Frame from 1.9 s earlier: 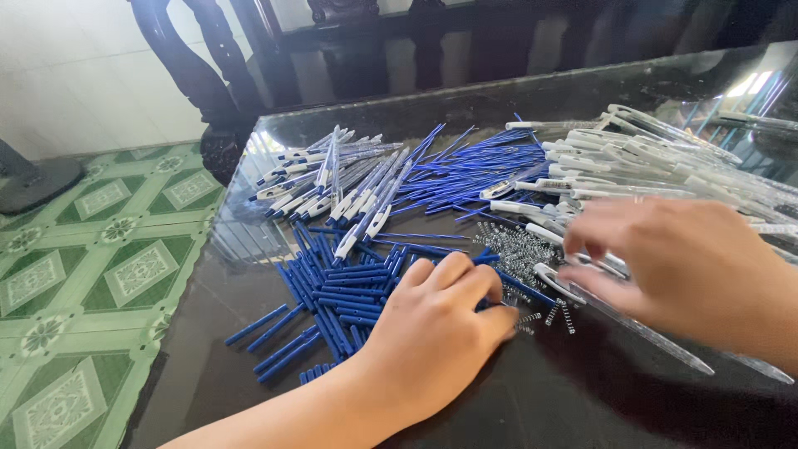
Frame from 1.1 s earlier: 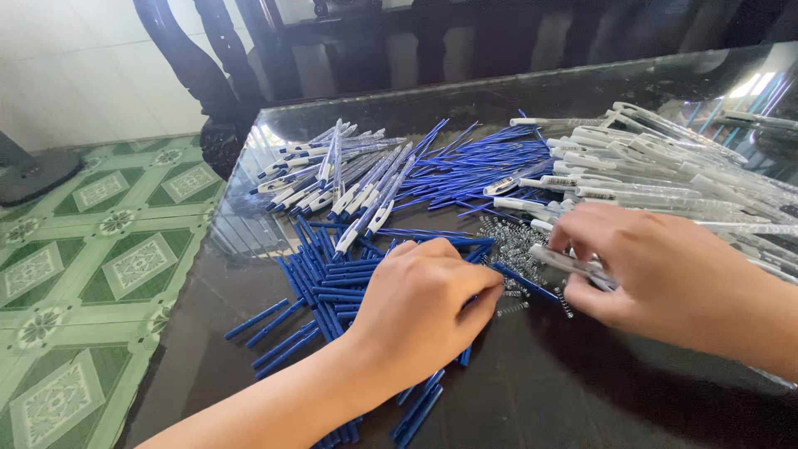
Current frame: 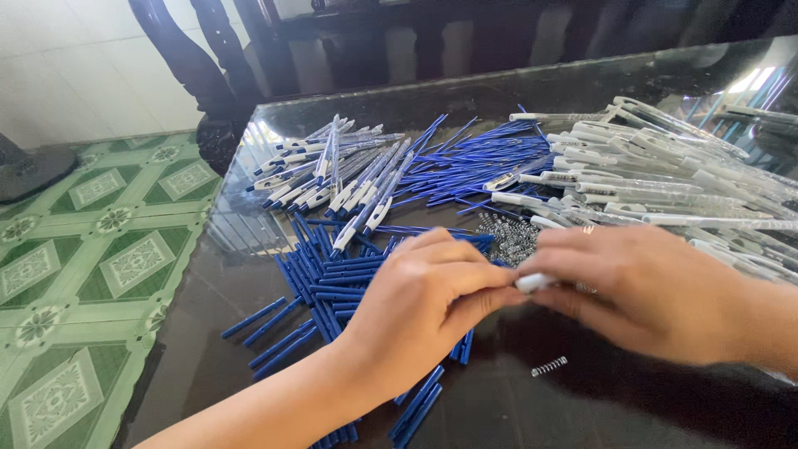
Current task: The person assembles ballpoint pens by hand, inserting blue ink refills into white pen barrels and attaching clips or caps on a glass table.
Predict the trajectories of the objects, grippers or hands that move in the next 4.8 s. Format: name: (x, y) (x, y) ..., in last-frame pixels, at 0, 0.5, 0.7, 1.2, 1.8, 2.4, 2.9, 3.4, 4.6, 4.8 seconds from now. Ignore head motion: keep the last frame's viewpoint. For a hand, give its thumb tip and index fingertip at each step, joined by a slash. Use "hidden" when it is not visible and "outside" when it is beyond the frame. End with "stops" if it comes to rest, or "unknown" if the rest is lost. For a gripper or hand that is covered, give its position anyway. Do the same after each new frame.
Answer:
clear pen barrel with white clip: (580, 287) (593, 223) (614, 201) (571, 306) (550, 303) (582, 237) (577, 232) (566, 260) (601, 203) (586, 226)
thin blue ink refill: hidden hidden hidden (437, 229) (439, 227) (486, 232) (485, 229) (489, 255) (518, 205) (509, 228)
small metal spring: (549, 367) (549, 367) (549, 367) (534, 348) (530, 321) (527, 299) stops
left hand: (520, 296)/(518, 287) (427, 256)/(465, 238) (442, 247)/(449, 222) (417, 226)/(417, 227) (420, 231)/(414, 234) (458, 233)/(447, 235) (451, 227)/(440, 232) (478, 256)/(469, 249) (412, 237)/(426, 242) (439, 213)/(427, 144)
right hand: (540, 298)/(517, 283) (569, 235)/(530, 185) (586, 201)/(551, 184) (542, 344)/(527, 336) (531, 316)/(515, 319) (548, 249)/(515, 232) (557, 239)/(512, 228) (591, 274)/(509, 248) (580, 217)/(545, 202) (588, 229)/(532, 216)

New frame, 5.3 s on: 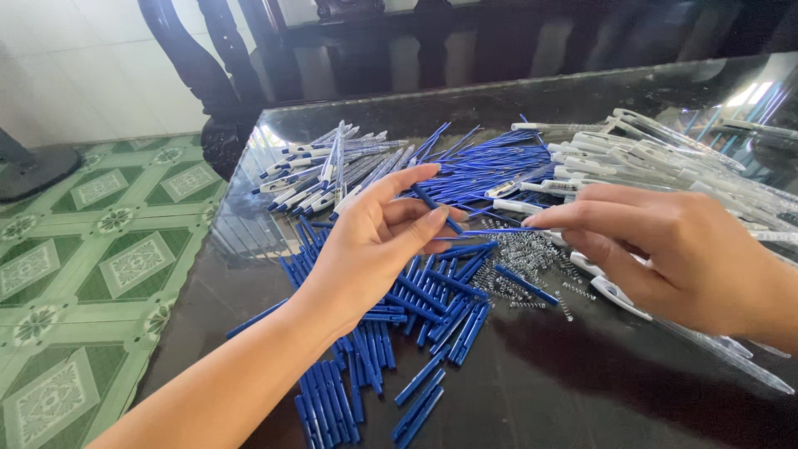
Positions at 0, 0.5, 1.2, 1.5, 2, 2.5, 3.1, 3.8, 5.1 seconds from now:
clear pen barrel with white clip: (586, 232) (585, 227) (568, 268) (551, 292) (555, 296) (323, 168) hidden hidden hidden
clear pen barrel with white clip: hidden hidden hidden hidden hidden (656, 301) (657, 302) (634, 295) (582, 274)
blue plastic pen plunger: (436, 208) (436, 204) (494, 268) (500, 294) (505, 297) hidden hidden hidden hidden
left hand: (442, 218)/(439, 169) (432, 208)/(440, 194) (492, 282)/(500, 266) (493, 292)/(495, 293) (516, 301)/(484, 304) (298, 178)/(287, 188) (514, 324)/(496, 301) (508, 287)/(491, 288) (513, 254)/(513, 243)
right hand: (581, 236)/(530, 219) (593, 225)/(542, 205) (548, 291)/(514, 242) (553, 306)/(497, 250) (552, 311)/(490, 253) (598, 255)/(591, 227) (582, 280)/(611, 268) (571, 265)/(561, 244) (577, 264)/(521, 241)

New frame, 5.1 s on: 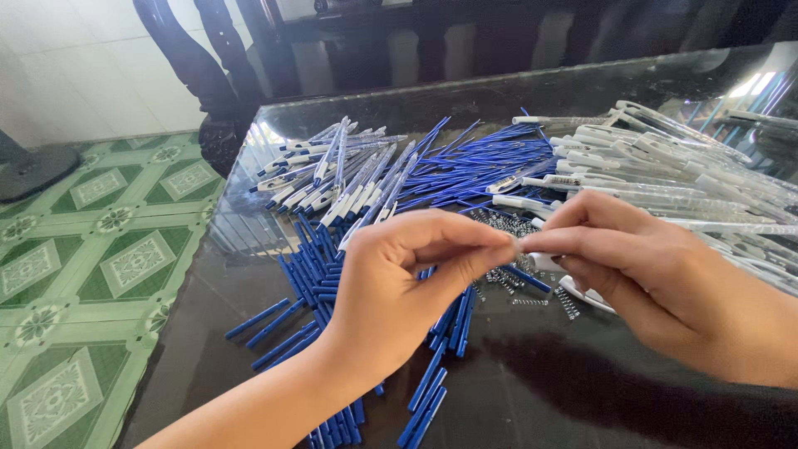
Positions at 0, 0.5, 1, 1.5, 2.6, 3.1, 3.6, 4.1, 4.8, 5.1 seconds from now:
clear pen barrel with white clip: (580, 277) (581, 284) (581, 290) (658, 226) (635, 210) (629, 236) (626, 237) (624, 237) (597, 280) (617, 235)
thin blue ink refill: hidden hidden hidden hidden (556, 212) (571, 250) (567, 247) (566, 247) (534, 276) (541, 255)
blue plastic pen plunger: hidden hidden hidden hidden hidden hidden (469, 251) (472, 250) (491, 273) (460, 265)
left hand: (507, 258)/(508, 247) (510, 260)/(510, 250) (524, 274)/(522, 250) (472, 198)/(471, 170) (451, 267)/(452, 249) (455, 266)/(448, 247) (461, 257)/(452, 243) (468, 257)/(455, 247) (507, 288)/(525, 276) (496, 268)/(491, 271)
right hand: (574, 266)/(516, 243) (573, 262)/(513, 244) (570, 263)/(514, 237) (638, 184)/(599, 153) (582, 221)/(565, 212) (579, 256)/(560, 255) (577, 252)/(556, 250) (575, 254)/(553, 249) (557, 281)/(532, 269) (563, 286)/(543, 235)

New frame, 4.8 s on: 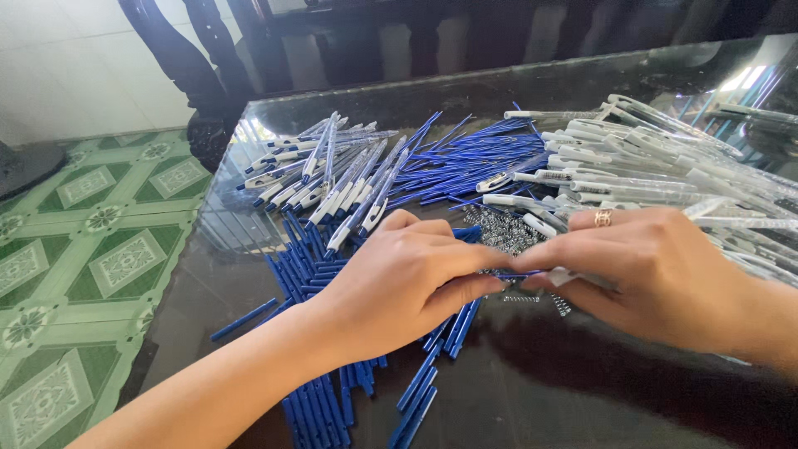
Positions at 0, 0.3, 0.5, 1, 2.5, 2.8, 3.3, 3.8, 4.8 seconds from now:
clear pen barrel with white clip: (586, 277) (606, 232) (639, 203) (643, 206) (549, 273) (553, 255) (548, 263) (546, 269) (548, 282)
thin blue ink refill: (524, 274) (531, 252) (532, 232) (523, 225) hidden hidden hidden hidden hidden
blue plastic pen plunger: (480, 272) (449, 264) (438, 252) (435, 247) (478, 282) (480, 254) (480, 268) (486, 268) (490, 289)
left hand: (496, 286)/(514, 274) (485, 267)/(480, 269) (474, 252)/(470, 252) (466, 246)/(463, 248) (501, 290)/(533, 191) (491, 257)/(482, 231) (492, 274)/(458, 274) (499, 284)/(450, 297) (503, 252)/(483, 328)
right hand: (546, 278)/(521, 266) (553, 283)/(533, 233) (578, 242)/(555, 219) (578, 245)/(545, 215) (542, 299)/(517, 256) (539, 280)/(537, 236) (538, 283)/(527, 236) (541, 287)/(523, 240) (553, 284)/(520, 254)

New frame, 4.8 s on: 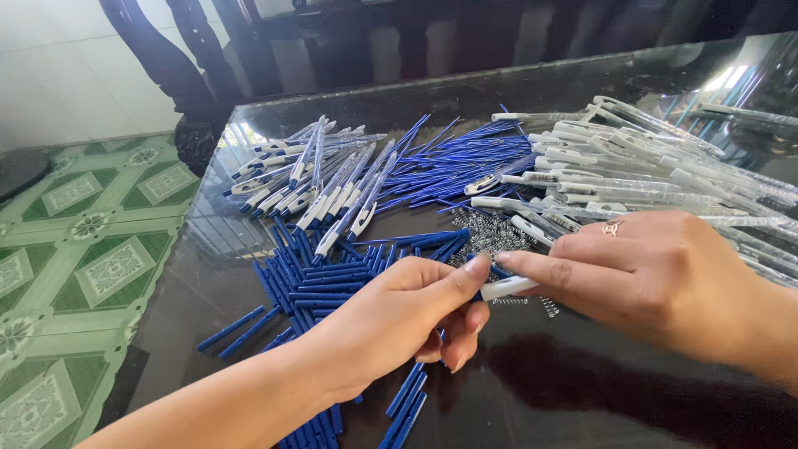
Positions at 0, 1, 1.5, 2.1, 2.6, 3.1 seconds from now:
clear pen barrel with white clip: (536, 286) (318, 133) hidden hidden hidden hidden
clear pen barrel with white clip: (539, 210) (539, 210) (539, 206) (573, 215) (594, 223) (595, 235)
small metal spring: (510, 301) (510, 301) (510, 301) (511, 307) (512, 312) (504, 270)
left hand: (491, 256)/(472, 333) (298, 143)/(272, 148) (305, 191)/(272, 192) (512, 332)/(494, 293) (503, 313)/(490, 305) (498, 272)/(508, 264)
right hand: (541, 287)/(508, 258) (583, 179)/(589, 141) (531, 221)/(511, 183) (542, 230)/(553, 216) (562, 248)/(566, 243) (564, 257)/(547, 257)

